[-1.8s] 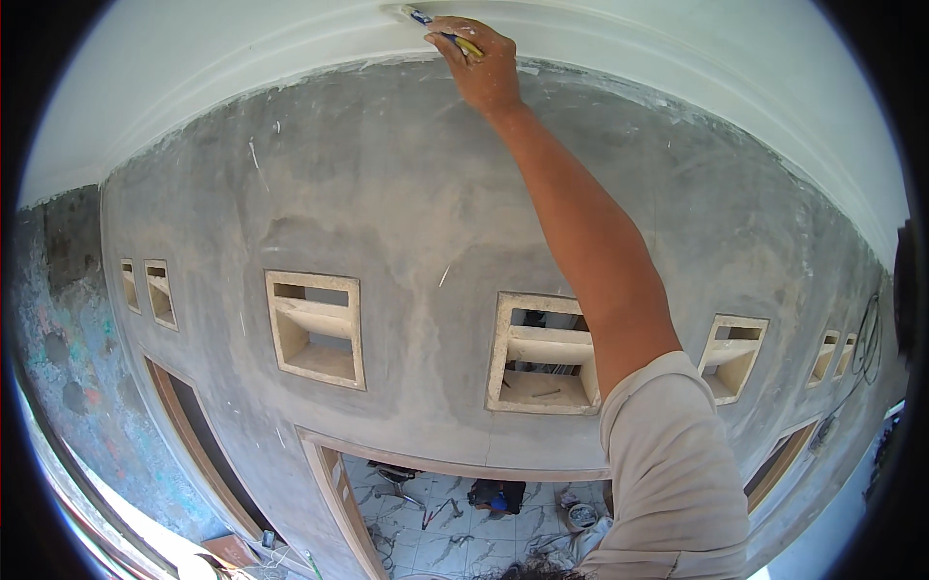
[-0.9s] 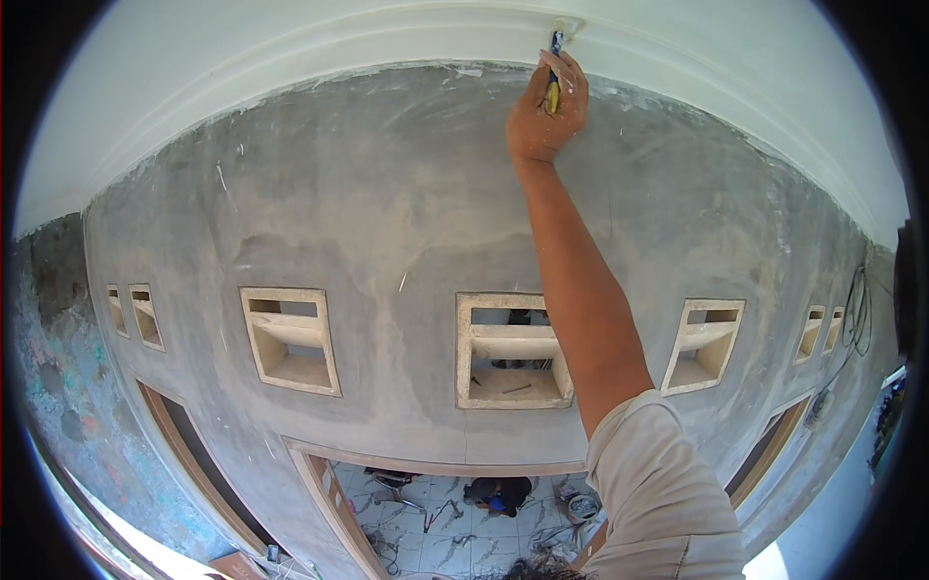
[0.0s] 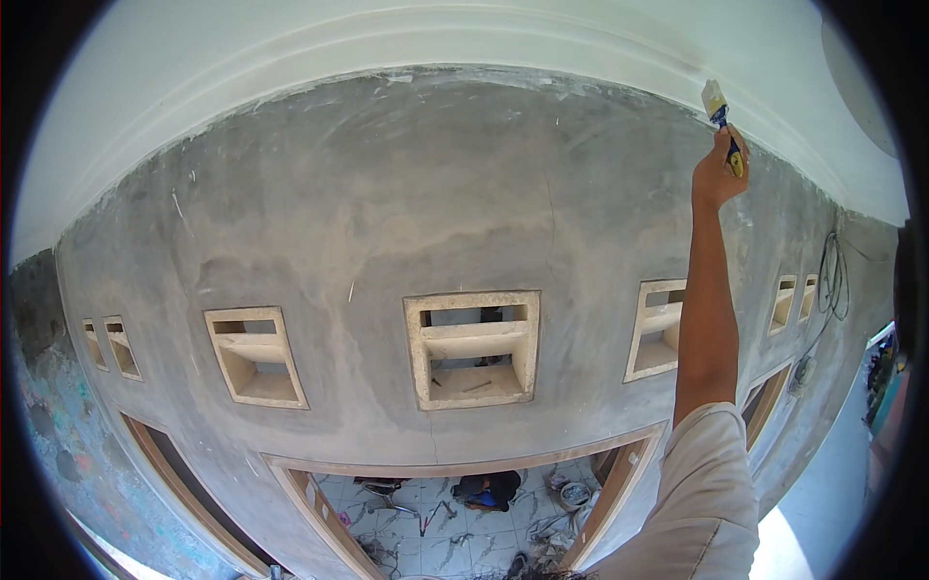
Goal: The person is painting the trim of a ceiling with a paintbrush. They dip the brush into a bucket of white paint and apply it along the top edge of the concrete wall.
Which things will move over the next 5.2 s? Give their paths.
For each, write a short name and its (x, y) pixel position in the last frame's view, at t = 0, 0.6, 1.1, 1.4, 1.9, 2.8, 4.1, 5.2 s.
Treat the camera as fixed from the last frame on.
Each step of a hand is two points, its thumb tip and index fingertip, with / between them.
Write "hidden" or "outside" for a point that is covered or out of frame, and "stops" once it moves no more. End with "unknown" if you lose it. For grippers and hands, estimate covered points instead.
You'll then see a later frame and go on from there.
paintbrush with blue and yellow handle: (721, 122) outside outside outside outside outside outside (302, 362)
right hand: (721, 129)/(721, 124) outside outside outside (475, 577)/(475, 578) outside outside (327, 390)/(324, 382)

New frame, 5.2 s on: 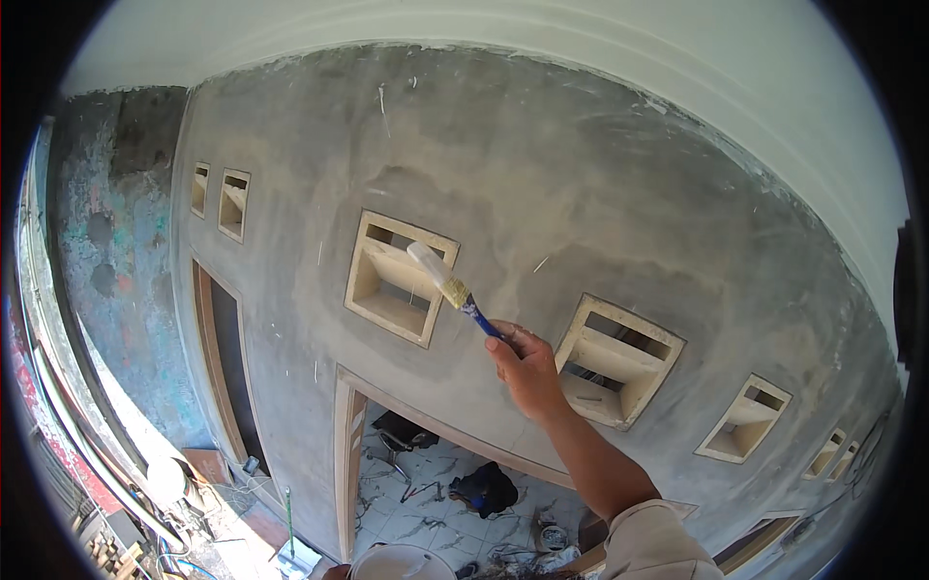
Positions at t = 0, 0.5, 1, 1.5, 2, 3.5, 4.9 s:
paintbrush with blue and yellow handle: (469, 304) (459, 13) (713, 91) (588, 32) (521, 10) (395, 21) (554, 503)
white paint bucket: (402, 567) (398, 559) (405, 559) (402, 557) (403, 558) (396, 556) outside
right hand: (485, 342)/(477, 332) (456, 31)/(460, 40) (704, 119)/(697, 116) (578, 49)/(584, 49) (526, 34)/(531, 33) (389, 45)/(407, 34) (590, 517)/(581, 498)

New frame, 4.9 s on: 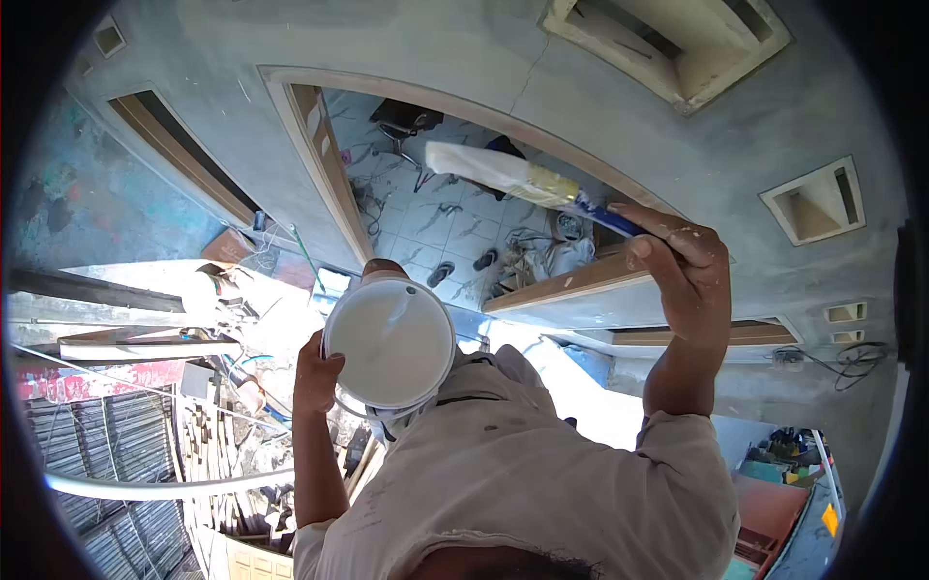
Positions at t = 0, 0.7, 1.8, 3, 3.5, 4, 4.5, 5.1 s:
paintbrush with blue and yellow handle: (578, 203) (421, 368) (410, 365) (426, 360) (435, 349) (445, 345) (453, 341) (425, 323)
white paint bucket: (388, 345) (362, 383) (396, 367) (401, 355) (399, 351) (398, 355) (398, 349) (386, 310)
left hand: (339, 361)/(345, 339) (324, 401)/(318, 378) (347, 387)/(341, 355) (367, 370)/(351, 337) (365, 364)/(353, 336) (364, 368)/(351, 337) (354, 366)/(346, 341) (350, 348)/(340, 333)
right hand: (638, 245)/(623, 202) (452, 400)/(435, 371) (434, 378)/(426, 367) (462, 362)/(448, 349) (472, 347)/(455, 339) (472, 335)/(478, 336) (484, 350)/(482, 338) (466, 341)/(447, 321)

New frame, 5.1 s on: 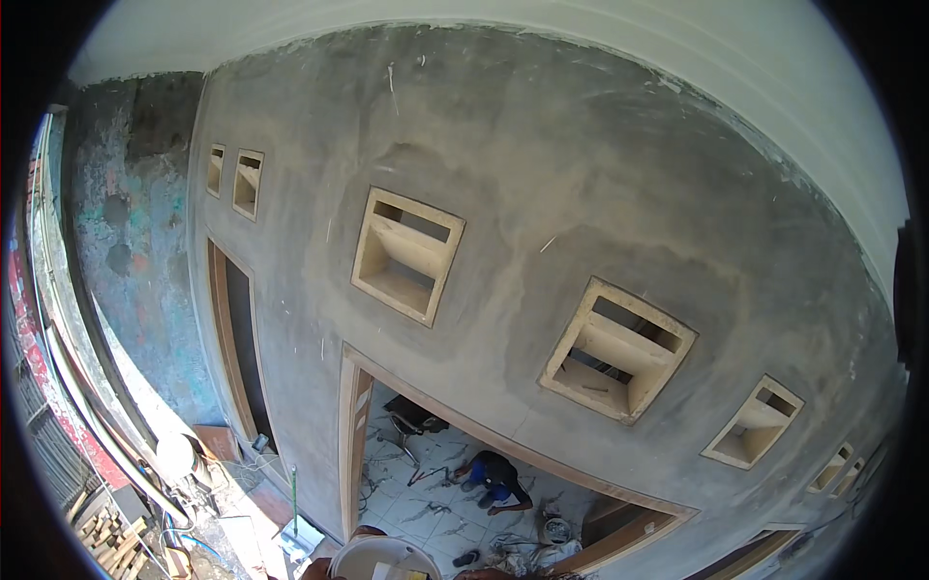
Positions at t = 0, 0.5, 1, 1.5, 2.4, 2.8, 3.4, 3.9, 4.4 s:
paintbrush with blue and yellow handle: (422, 576) (428, 578) (438, 560) (504, 90) (607, 43) outside (713, 87) (561, 14) (520, 10)
white paint bucket: (385, 563) (385, 564) (386, 564) (384, 552) (386, 539) (379, 538) (384, 536) (387, 534) hidden
right hand: outside/(440, 579) outside/(437, 576) (459, 565)/(452, 556) (525, 125)/(531, 118) (618, 72)/(628, 67) (462, 11)/outside (717, 125)/(725, 108) (566, 43)/(574, 29) (496, 31)/(516, 24)

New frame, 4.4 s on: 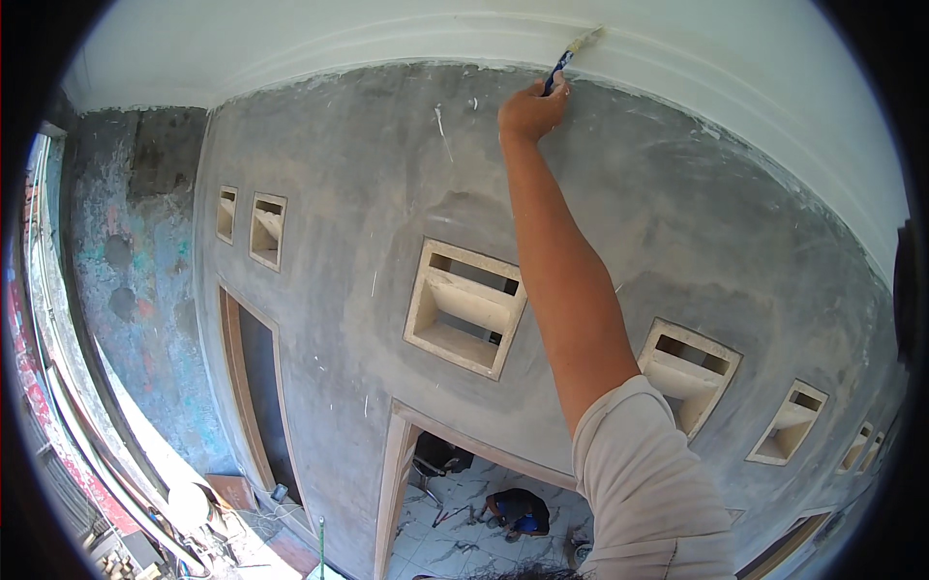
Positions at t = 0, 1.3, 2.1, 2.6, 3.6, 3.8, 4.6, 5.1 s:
paintbrush with blue and yellow handle: (563, 59) (606, 64) (765, 142) (525, 60) (596, 458) outside outside outside
right hand: (541, 81)/(558, 73) (584, 85)/(601, 77) (744, 159)/(755, 157) (530, 90)/(531, 75) (641, 469)/(629, 456) outside/(556, 578) outside outside

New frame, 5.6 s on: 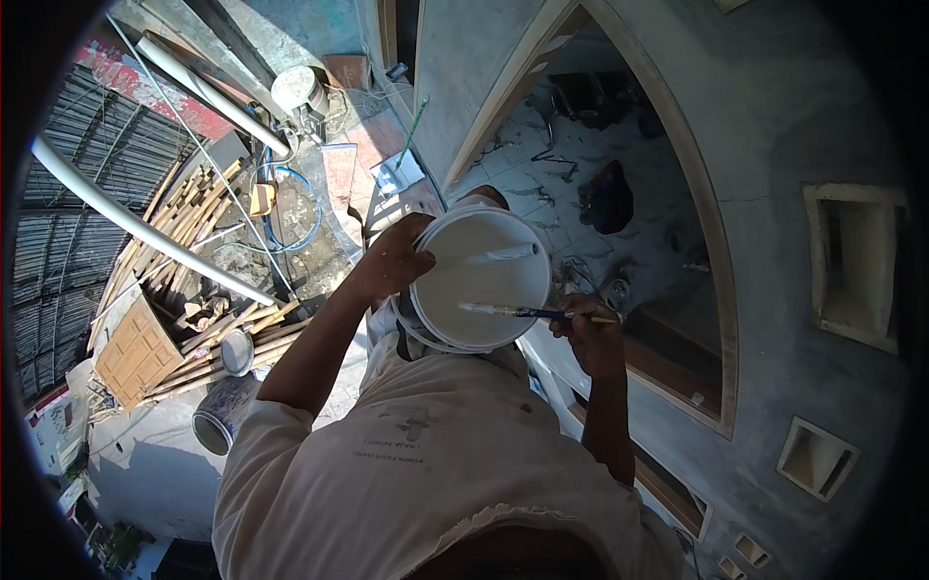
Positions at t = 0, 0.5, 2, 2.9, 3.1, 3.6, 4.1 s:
paintbrush with blue and yellow handle: (528, 312) (533, 313) (528, 292) (543, 308) (543, 303) (530, 299) (532, 300)
white paint bucket: (478, 280) (476, 281) (477, 243) (472, 275) stops
left hand: (430, 262)/(441, 233) (431, 264)/(437, 236) (422, 241)/(426, 219) (424, 255)/(433, 238) (423, 251)/(432, 230) stops
right hand: (578, 318)/(571, 310) (571, 335)/(575, 325) (558, 309)/(551, 298) (559, 330)/(562, 317) (568, 332)/(575, 321) (555, 310)/(560, 307) (557, 307)/(557, 312)

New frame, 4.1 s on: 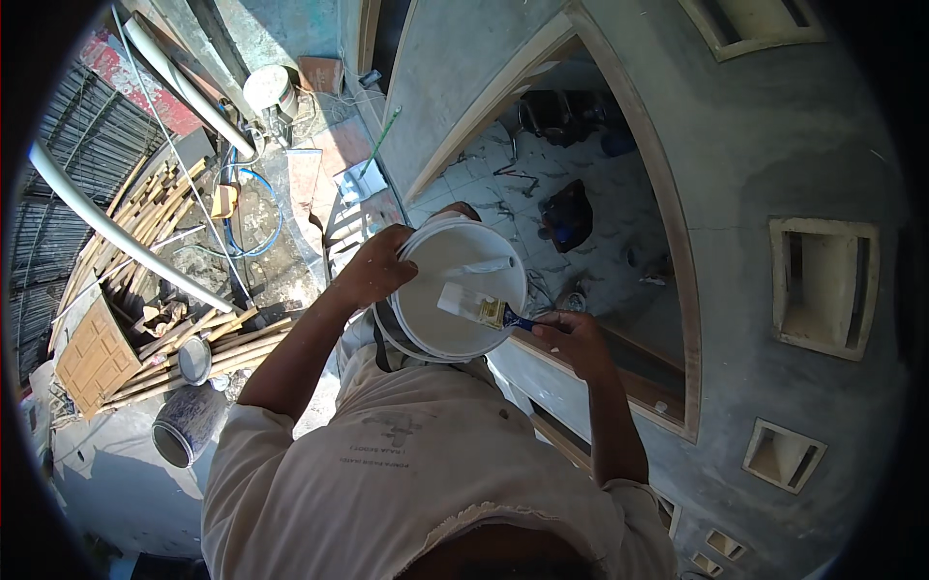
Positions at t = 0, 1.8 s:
white paint bucket: (457, 291) (467, 239)
left hand: (412, 271)/(416, 247) (401, 248)/(403, 228)

